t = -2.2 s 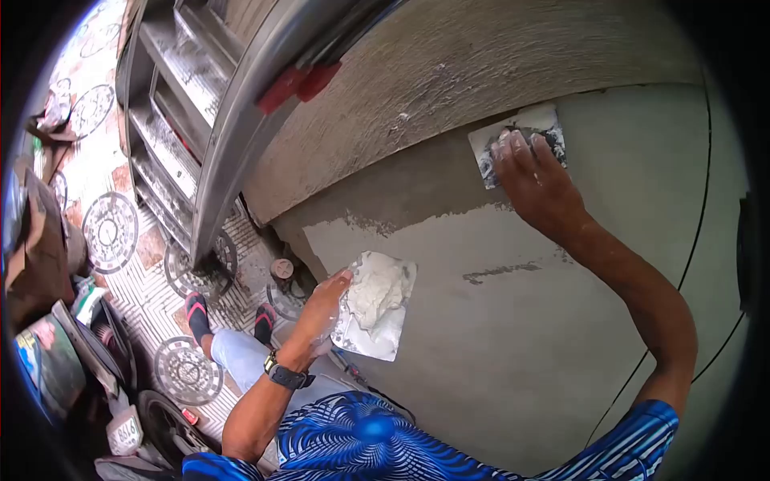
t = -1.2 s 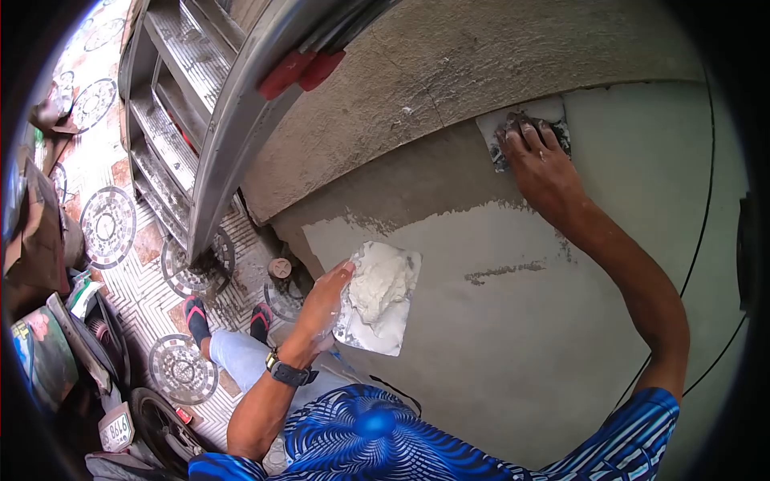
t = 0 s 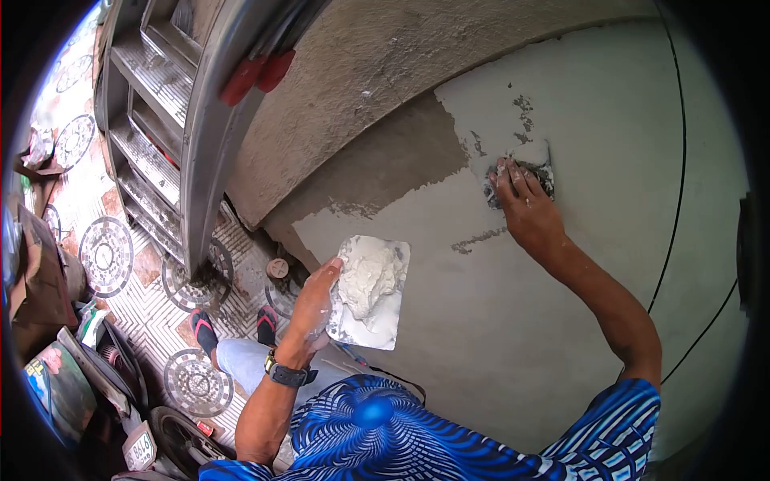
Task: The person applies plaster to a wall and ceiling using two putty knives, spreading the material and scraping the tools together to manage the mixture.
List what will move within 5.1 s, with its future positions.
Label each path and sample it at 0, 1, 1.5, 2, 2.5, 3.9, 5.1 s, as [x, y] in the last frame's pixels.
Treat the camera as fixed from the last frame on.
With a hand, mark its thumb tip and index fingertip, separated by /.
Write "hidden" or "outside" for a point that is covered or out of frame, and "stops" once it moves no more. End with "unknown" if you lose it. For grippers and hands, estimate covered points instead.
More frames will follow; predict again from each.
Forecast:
flat rectangular metal putty blade: [368, 293] [372, 297] [378, 293] [394, 295] [373, 302] [377, 306] [396, 261]
black-handled putty knife: [519, 176] [513, 88] [526, 105] [547, 188] [490, 129] [514, 95] [529, 276]
left hand: [339, 262]/[362, 259] [344, 269]/[364, 264] [351, 266]/[369, 260] [369, 268]/[385, 265] [345, 273]/[363, 270] [349, 279]/[366, 274] [371, 225]/[390, 229]
right hand: [511, 199]/[500, 171] [512, 107]/[496, 84] [516, 123]/[499, 100] [538, 206]/[527, 178] [489, 157]/[474, 129] [510, 112]/[493, 88] [533, 302]/[528, 271]

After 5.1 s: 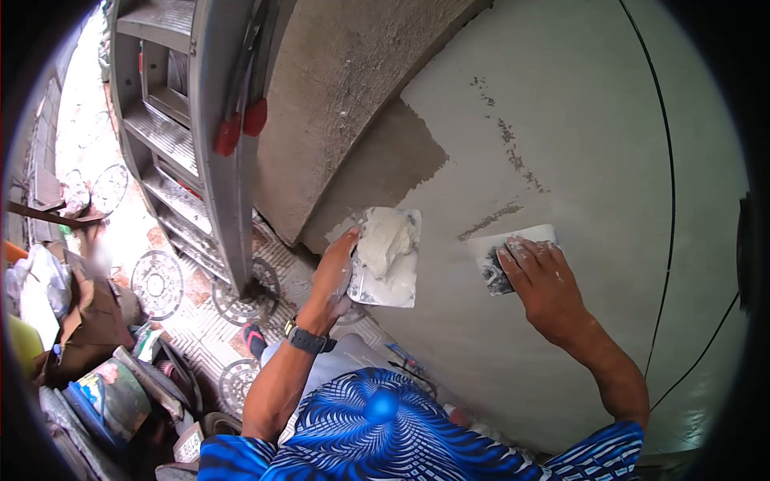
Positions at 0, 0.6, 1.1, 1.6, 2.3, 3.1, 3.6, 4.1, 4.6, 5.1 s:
flat rectangular metal putty blade: [385, 257] [362, 262] [364, 261] [333, 253] [354, 290] [348, 271] [349, 264] [354, 263] [366, 279] [359, 284]
black-handled putty knife: [514, 257] [416, 273] [400, 287] [438, 222] [407, 119] [410, 117] [422, 121] [468, 176] [452, 144] [452, 109]
left hand: [356, 229]/[378, 230] [344, 220]/[366, 225] [340, 231]/[356, 237] [303, 235]/[325, 229] [326, 275]/[344, 267] [319, 257]/[336, 249] [320, 248]/[338, 243] [326, 246]/[345, 241] [338, 260]/[357, 256] [332, 266]/[353, 261]
right hand: [524, 284]/[510, 252] [451, 288]/[416, 270] [450, 288]/[406, 287] [480, 222]/[464, 222] [417, 140]/[393, 125] [418, 139]/[390, 118] [427, 149]/[403, 127] [467, 199]/[445, 175] [461, 174]/[429, 149] [452, 136]/[430, 116]

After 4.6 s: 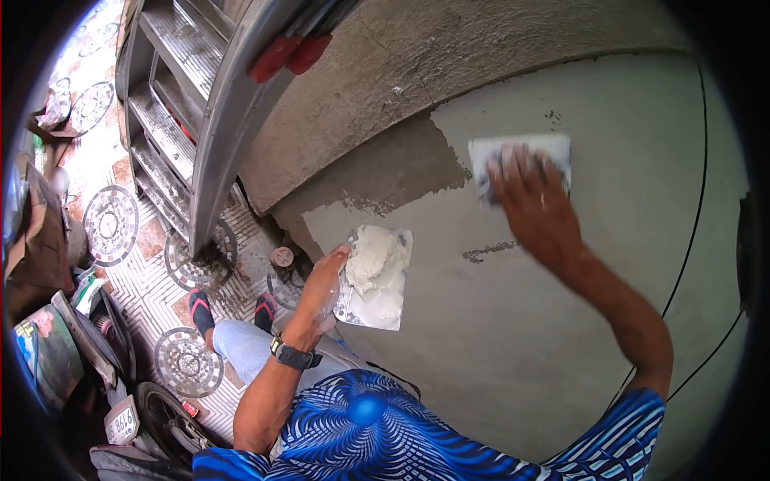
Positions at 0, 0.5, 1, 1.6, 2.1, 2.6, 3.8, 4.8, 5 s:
flat rectangular metal putty blade: [373, 278] [365, 282] [394, 286] [357, 265] [347, 254] [340, 250] [272, 307] [309, 336] [310, 335]
black-handled putty knife: [520, 166] [517, 130] [547, 240] [465, 211] [441, 212] [387, 261] [405, 229] [433, 133] [434, 133]
left hand: [347, 250]/[366, 249] [339, 255]/[361, 254] [375, 256]/[393, 256] [329, 242]/[351, 241] [318, 227]/[339, 224] [315, 212]/[338, 222] [228, 298]/[248, 283] [278, 329]/[295, 315] [276, 327]/[293, 313]
right hand: [516, 198]/[498, 162] [505, 155]/[492, 128] [541, 266]/[532, 234] [494, 234]/[476, 211] [466, 226]/[455, 219] [417, 275]/[382, 259] [438, 234]/[423, 223] [434, 155]/[417, 134] [436, 155]/[418, 134]

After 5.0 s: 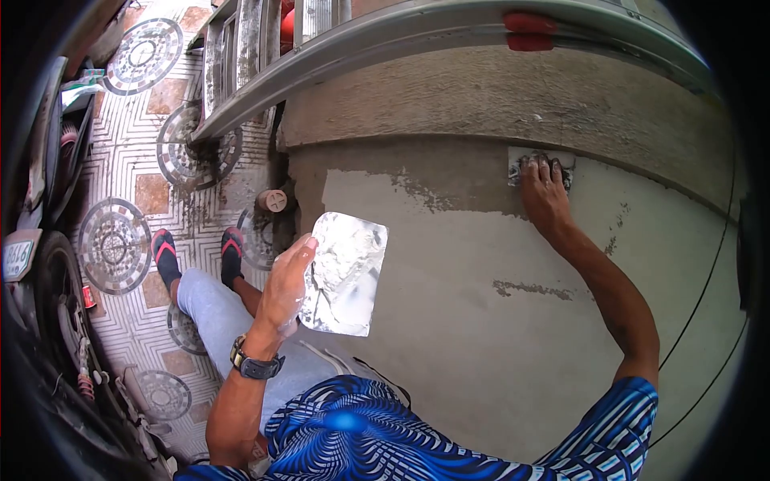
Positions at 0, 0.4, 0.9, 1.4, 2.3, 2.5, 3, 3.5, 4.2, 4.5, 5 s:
flat rectangular metal putty blade: [343, 274] [351, 266] [359, 262] [366, 267] [366, 273] [361, 278] [359, 277] [366, 285] [373, 289] [377, 292] [367, 292]
black-handled putty knife: [541, 167] [542, 166] [542, 171] [538, 227] [559, 199] [536, 163] [526, 164] [524, 233] [553, 207] [523, 231] [516, 158]
left hand: [309, 240]/[332, 238] [322, 230]/[347, 230] [330, 225]/[354, 225] [333, 226]/[360, 226] [335, 234]/[361, 233] [329, 242]/[352, 240] [328, 243]/[353, 241] [331, 249]/[356, 249] [340, 249]/[366, 247] [346, 253]/[370, 252] [336, 259]/[359, 254]
right hand: [531, 185]/[528, 160] [533, 184]/[531, 156] [534, 190]/[532, 165] [531, 246]/[526, 220] [555, 210]/[550, 186] [528, 179]/[525, 155] [516, 178]/[515, 165] [512, 245]/[513, 221] [542, 213]/[541, 194] [516, 250]/[514, 228] [507, 173]/[508, 164]

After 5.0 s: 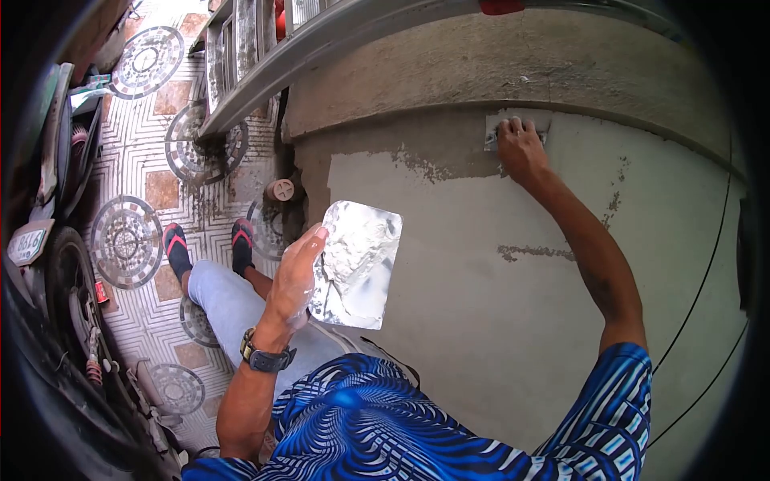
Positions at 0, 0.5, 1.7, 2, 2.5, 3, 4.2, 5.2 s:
flat rectangular metal putty blade: [356, 265] [359, 262] [360, 267] [361, 267] [373, 250] [420, 222] [587, 103] [574, 162]
black-handled putty knife: [516, 132] [511, 224] [515, 139] [512, 197] [491, 257] [548, 260] [522, 235] [487, 288]
left hand: [322, 229]/[348, 226] [317, 224]/[348, 220] [324, 230]/[350, 226] [324, 229]/[351, 225] [334, 209]/[366, 203] [396, 159]/[418, 171] outside/[571, 21] [592, 197]/[544, 113]
right hand: [508, 148]/[509, 138] [499, 238]/[499, 221] [507, 148]/[508, 140] [501, 209]/[502, 197] [507, 286]/[498, 261] [545, 293]/[543, 267] [511, 270]/[516, 241] [507, 306]/[480, 290]

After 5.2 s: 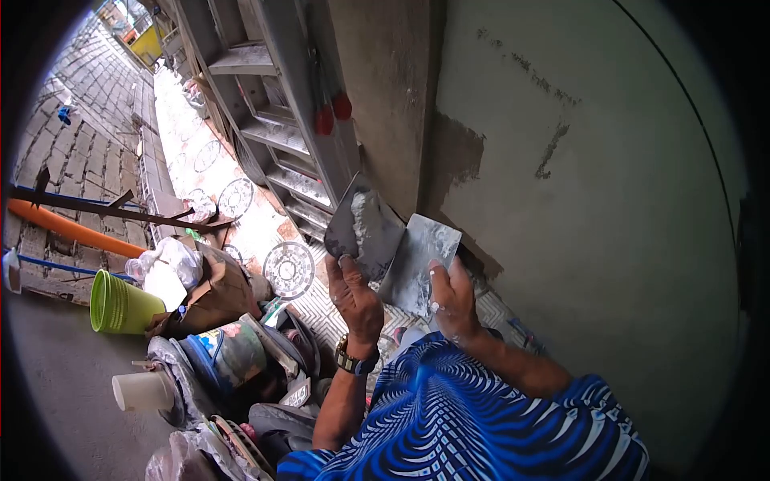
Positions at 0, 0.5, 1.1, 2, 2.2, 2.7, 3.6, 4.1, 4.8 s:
flat rectangular metal putty blade: [365, 228] [368, 251] [385, 269] [417, 265] [410, 264] [402, 245] [414, 189] [377, 189] [401, 184]
black-handled putty knife: [420, 265] [409, 276] [414, 281] [438, 278] [431, 278] [429, 257] [450, 195] [452, 150] [404, 163]
left hand: [348, 262]/[344, 242] [358, 285]/[358, 261] [379, 306]/[374, 274] [382, 311]/[414, 274] [378, 306]/[405, 270] [374, 276]/[396, 250] [387, 217]/[406, 184] [357, 200]/[361, 182] [394, 166]/[413, 173]
right hand: [435, 262]/[432, 262] [421, 276]/[419, 270] [423, 271]/[413, 265] [454, 274]/[437, 265] [449, 271]/[435, 262] [444, 252]/[428, 243] [464, 191]/[449, 178] [469, 166]/[472, 149] [412, 206]/[398, 156]

